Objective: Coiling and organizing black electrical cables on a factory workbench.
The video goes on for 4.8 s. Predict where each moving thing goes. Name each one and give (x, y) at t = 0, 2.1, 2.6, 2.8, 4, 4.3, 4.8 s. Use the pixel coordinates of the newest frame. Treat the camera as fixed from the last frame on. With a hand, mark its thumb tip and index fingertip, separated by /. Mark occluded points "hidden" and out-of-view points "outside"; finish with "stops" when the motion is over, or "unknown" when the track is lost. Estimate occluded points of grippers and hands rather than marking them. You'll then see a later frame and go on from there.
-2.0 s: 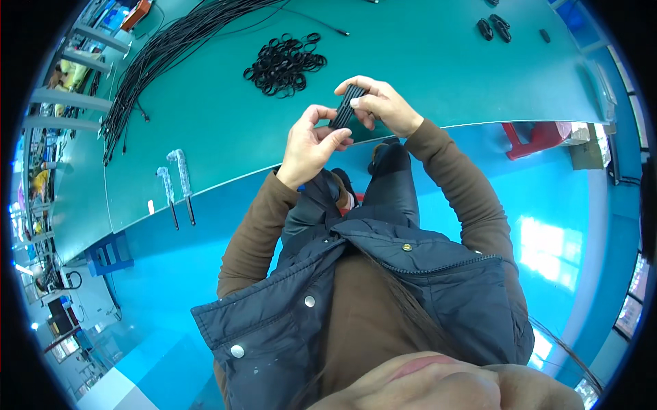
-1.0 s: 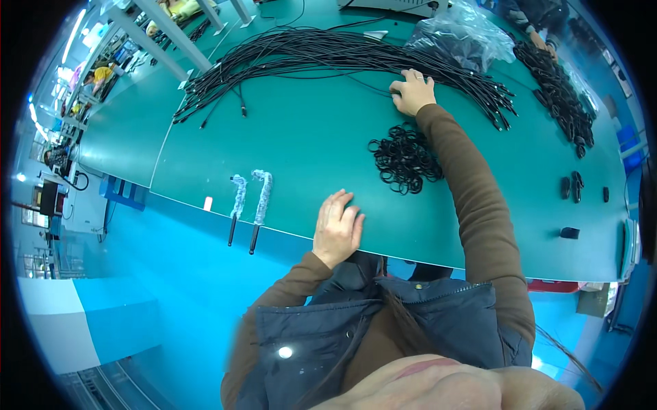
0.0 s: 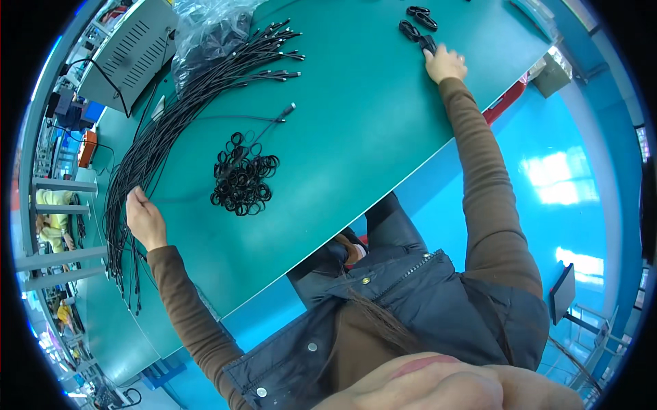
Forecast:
black cable (first): (427, 44) hidden (427, 8) stops
black cable (second): (150, 197) (105, 195) (138, 118) (137, 124) (270, 225) (284, 240) (254, 275)
left hand: (140, 193)/(139, 188) (97, 210)/(100, 221) (73, 224)/(72, 231) (71, 216)/(73, 224) (182, 274)/(223, 260) (236, 241)/(243, 197) (207, 307)/(221, 243)
right hand: (426, 54)/(441, 51) outside (264, 12)/(265, 5) outside (297, 208)/(289, 196) (316, 227)/(309, 217) (318, 216)/(307, 213)

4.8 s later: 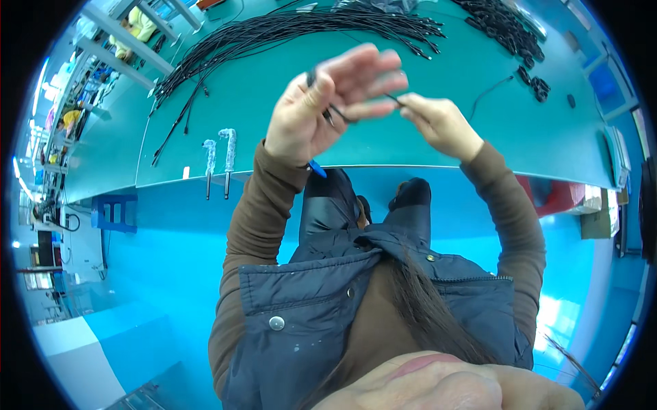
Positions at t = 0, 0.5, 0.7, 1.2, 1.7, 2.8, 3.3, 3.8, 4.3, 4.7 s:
black cable (second): (344, 113) (379, 134) (355, 128) (365, 131) (320, 99) (333, 102) (308, 94) (309, 96) (319, 103) (355, 127)
left hand: (332, 71)/(378, 53) (385, 141)/(413, 125) (360, 131)/(410, 113) (372, 137)/(396, 121) (321, 81)/(344, 58) (350, 104)/(352, 73) (301, 77)/(317, 59) (308, 82)/(320, 64) (338, 102)/(345, 82) (373, 139)/(383, 128)
right hand: (406, 122)/(401, 115) (406, 109)/(400, 104) (392, 118)/(384, 114) (402, 120)/(400, 119) (406, 176)/(403, 168) (395, 163)/(392, 155) (393, 158)/(387, 152) (397, 158)/(389, 152) (397, 146)/(392, 140) (378, 111)/(366, 106)

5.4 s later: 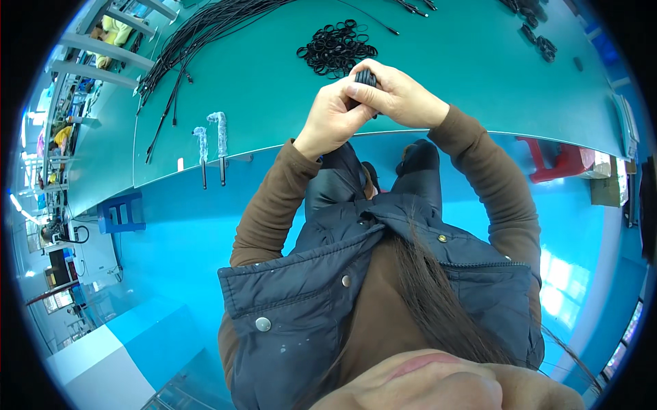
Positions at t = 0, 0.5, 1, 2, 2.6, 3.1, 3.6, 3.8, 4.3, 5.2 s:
black cable (second): (364, 86) (366, 82) (362, 97) (368, 96) (359, 98) (370, 104) (340, 99) (323, 93) (324, 70) (347, 69)
black rubber band: hidden hidden hidden hidden hidden hidden hidden (379, 53) (373, 53) (373, 94)
left hand: (374, 113)/(379, 100) (372, 99)/(372, 88) (378, 111)/(384, 110) (379, 111)/(385, 107) (375, 113)/(379, 114) (381, 124)/(385, 121) (354, 112)/(360, 118) (327, 92)/(340, 100) (334, 71)/(343, 79) (353, 70)/(358, 80)
right hand: (349, 91)/(350, 84) (350, 85)/(354, 80) (375, 83)/(363, 59) (384, 80)/(374, 71) (375, 89)/(365, 69) (348, 107)/(336, 86) (373, 56)/(365, 51) (377, 52)/(381, 50) (377, 54)/(375, 57) (380, 98)/(363, 85)

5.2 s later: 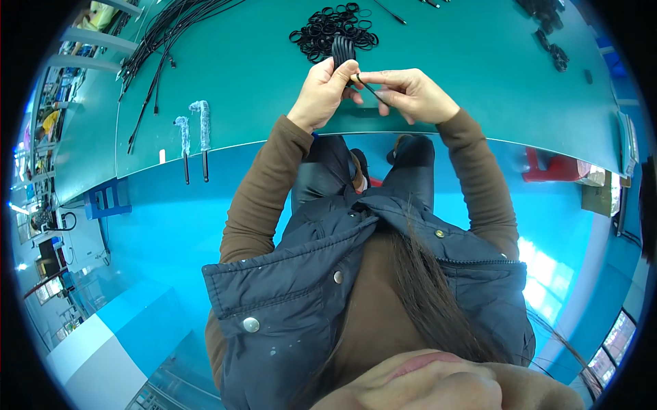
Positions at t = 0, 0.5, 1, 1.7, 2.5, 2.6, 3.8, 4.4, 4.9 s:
black cable (second): (345, 60) (373, 101) (343, 83) (373, 93) (372, 91) (373, 92) (378, 107) (381, 105) (387, 112)
black rubber band: (372, 91) (371, 96) (339, 80) (367, 84) (368, 83) (369, 84) (376, 104) (377, 104) (383, 112)
left hand: (351, 63)/(356, 73) (377, 108)/(371, 120) (341, 79)/(351, 98) (349, 92)/(367, 93) (359, 99)/(370, 100) (361, 99)/(370, 101) (372, 118)/(378, 106) (376, 122)/(378, 105) (380, 127)/(382, 111)
right hand: (380, 96)/(362, 80) (380, 94)/(363, 74) (400, 72)/(391, 69) (378, 79)/(372, 78) (377, 95)/(372, 95) (386, 87)/(379, 82) (381, 95)/(373, 87) (387, 100)/(378, 72) (393, 95)/(386, 77)

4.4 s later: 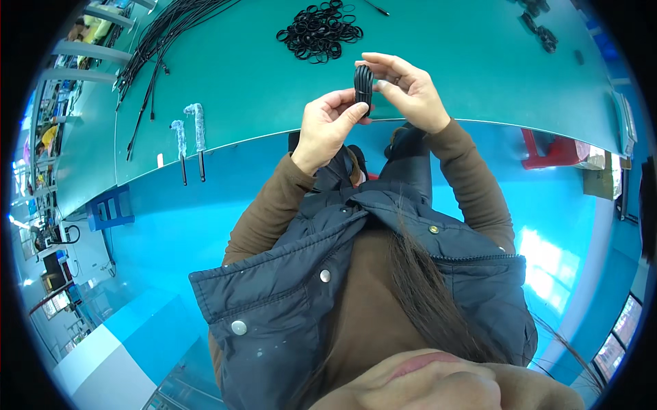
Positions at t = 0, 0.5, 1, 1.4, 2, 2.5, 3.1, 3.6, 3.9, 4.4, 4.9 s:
black cable (second): (363, 89) (371, 96) (361, 88) (389, 72) (502, 18) (519, 13) stops
black rubber band: (363, 93) (371, 101) (362, 90) (386, 69) hidden hidden hidden hidden hidden hidden hidden
left hand: (364, 111)/(366, 94) (368, 116)/(370, 100) (364, 107)/(367, 92) (353, 95)/(354, 80) (331, 116)/(337, 101) (338, 119)/(341, 103) (258, 72)/(254, 55) (191, 21)/(175, 22) (198, 10)/(193, 13) outside (262, 77)/(272, 92)
right hand: (372, 88)/(362, 61) (379, 84)/(370, 67) (375, 90)/(362, 79) (405, 64)/(382, 66) (500, 22)/(509, 26) outside outside outside outside outside outside

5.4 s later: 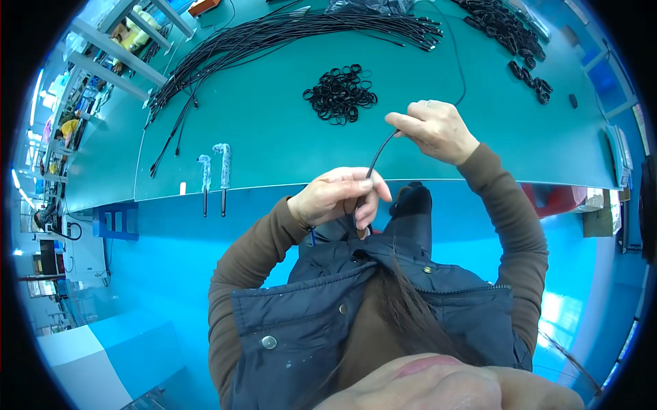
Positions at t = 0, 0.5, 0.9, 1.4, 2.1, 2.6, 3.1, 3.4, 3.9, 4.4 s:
black cable (third): (382, 149) (368, 101) (377, 136) (380, 121) (345, 128) (366, 139) (325, 124) (305, 110) (363, 154) (337, 123)
left hand: (373, 176)/(386, 192) (252, 80)/(289, 67) (354, 111)/(375, 84) (309, 88)/(362, 70) (342, 124)/(395, 106) (368, 131)/(390, 109) (293, 99)/(334, 78) (293, 92)/(311, 68) (370, 154)/(387, 134) (330, 110)/(346, 93)
right hand: (404, 128)/(393, 120) (418, 133)/(411, 119) (424, 125)/(418, 115) (395, 129)/(388, 122) (397, 114)/(397, 116) (406, 129)/(407, 121) (403, 151)/(395, 140) (415, 189)/(415, 178) (386, 111)/(384, 106) (392, 169)/(394, 159)

